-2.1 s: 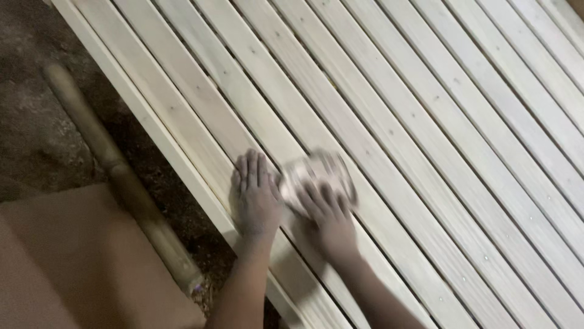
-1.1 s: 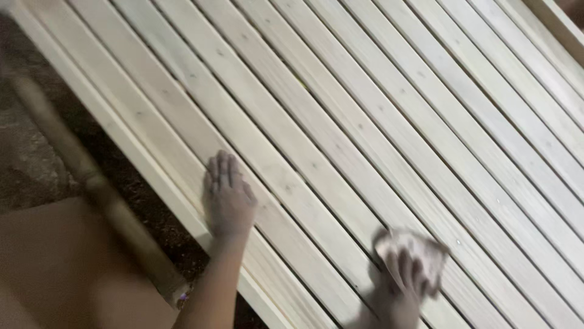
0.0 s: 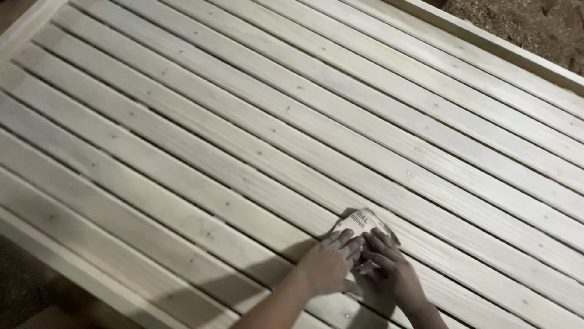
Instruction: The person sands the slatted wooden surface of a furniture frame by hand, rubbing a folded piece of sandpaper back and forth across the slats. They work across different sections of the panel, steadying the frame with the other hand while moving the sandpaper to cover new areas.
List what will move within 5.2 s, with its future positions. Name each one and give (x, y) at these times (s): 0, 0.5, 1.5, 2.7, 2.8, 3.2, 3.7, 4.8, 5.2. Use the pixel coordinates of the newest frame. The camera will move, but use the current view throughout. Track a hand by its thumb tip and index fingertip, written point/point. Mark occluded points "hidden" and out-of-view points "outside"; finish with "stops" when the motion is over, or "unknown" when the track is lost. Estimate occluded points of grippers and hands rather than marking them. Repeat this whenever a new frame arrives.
folded printed sandpaper sheet: (363, 238) (367, 216) (330, 221) (255, 164) (226, 151) (325, 177) (445, 257) (395, 205) (449, 236)
left hand: (362, 285)/(360, 242) (388, 241)/(392, 223) (365, 231)/(357, 225) (285, 180)/(285, 161) (264, 153)/(259, 135) (350, 195)/(352, 175) (460, 288)/(469, 268) (415, 225)/(418, 205) (472, 263)/(475, 239)
right hand: (367, 270)/(365, 252) (411, 232)/(436, 213) (408, 235)/(431, 217) (412, 234)/(427, 215) (414, 233)/(429, 214) (449, 243)/(460, 223) (509, 298)/(525, 279) (509, 301)/(520, 280) (512, 305)/(527, 283)

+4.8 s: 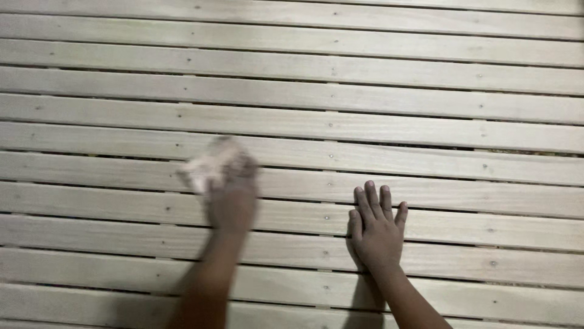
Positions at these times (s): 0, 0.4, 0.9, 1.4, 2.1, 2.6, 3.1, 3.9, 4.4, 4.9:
folded printed sandpaper sheet: (219, 171) (291, 175) (193, 205) (150, 229) (266, 219) (264, 224) (279, 235) (413, 210) (423, 217) (400, 203)
left hand: (250, 181)/(249, 159) (322, 190)/(317, 165) (232, 190)/(212, 180) (194, 222)/(181, 207) (299, 232)/(291, 208) (299, 222)/(284, 212) (310, 222)/(288, 214) (429, 244)/(428, 222) (438, 253)/(438, 227) (424, 231)/(423, 203)
right hand: (354, 212)/(360, 187) (358, 214)/(367, 186) (363, 209)/(371, 185) (363, 209)/(375, 184) (357, 220)/(369, 195) (479, 228)/(501, 200) (501, 237)/(504, 211) (497, 238)/(502, 212) (503, 239)/(508, 213) (506, 252)/(514, 229)

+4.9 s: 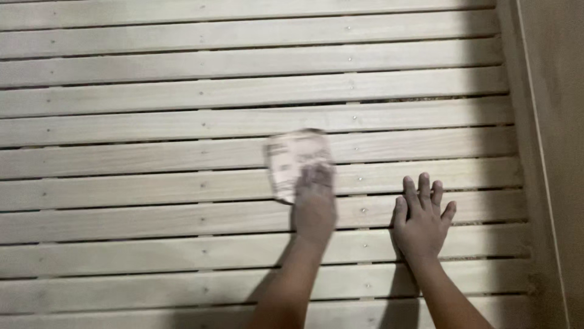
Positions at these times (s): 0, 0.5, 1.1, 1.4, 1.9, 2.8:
folded printed sandpaper sheet: (299, 165) (213, 173) (193, 178) (430, 150) (400, 156) (350, 166)
left hand: (324, 190)/(320, 163) (247, 176)/(236, 158) (230, 175)/(222, 163) (444, 185)/(445, 160) (416, 187)/(418, 164) (364, 207)/(369, 194)
right hand: (401, 200)/(409, 178) (396, 202)/(404, 179) (386, 200)/(393, 178) (447, 203)/(450, 187) (457, 213)/(470, 192) (462, 213)/(472, 188)

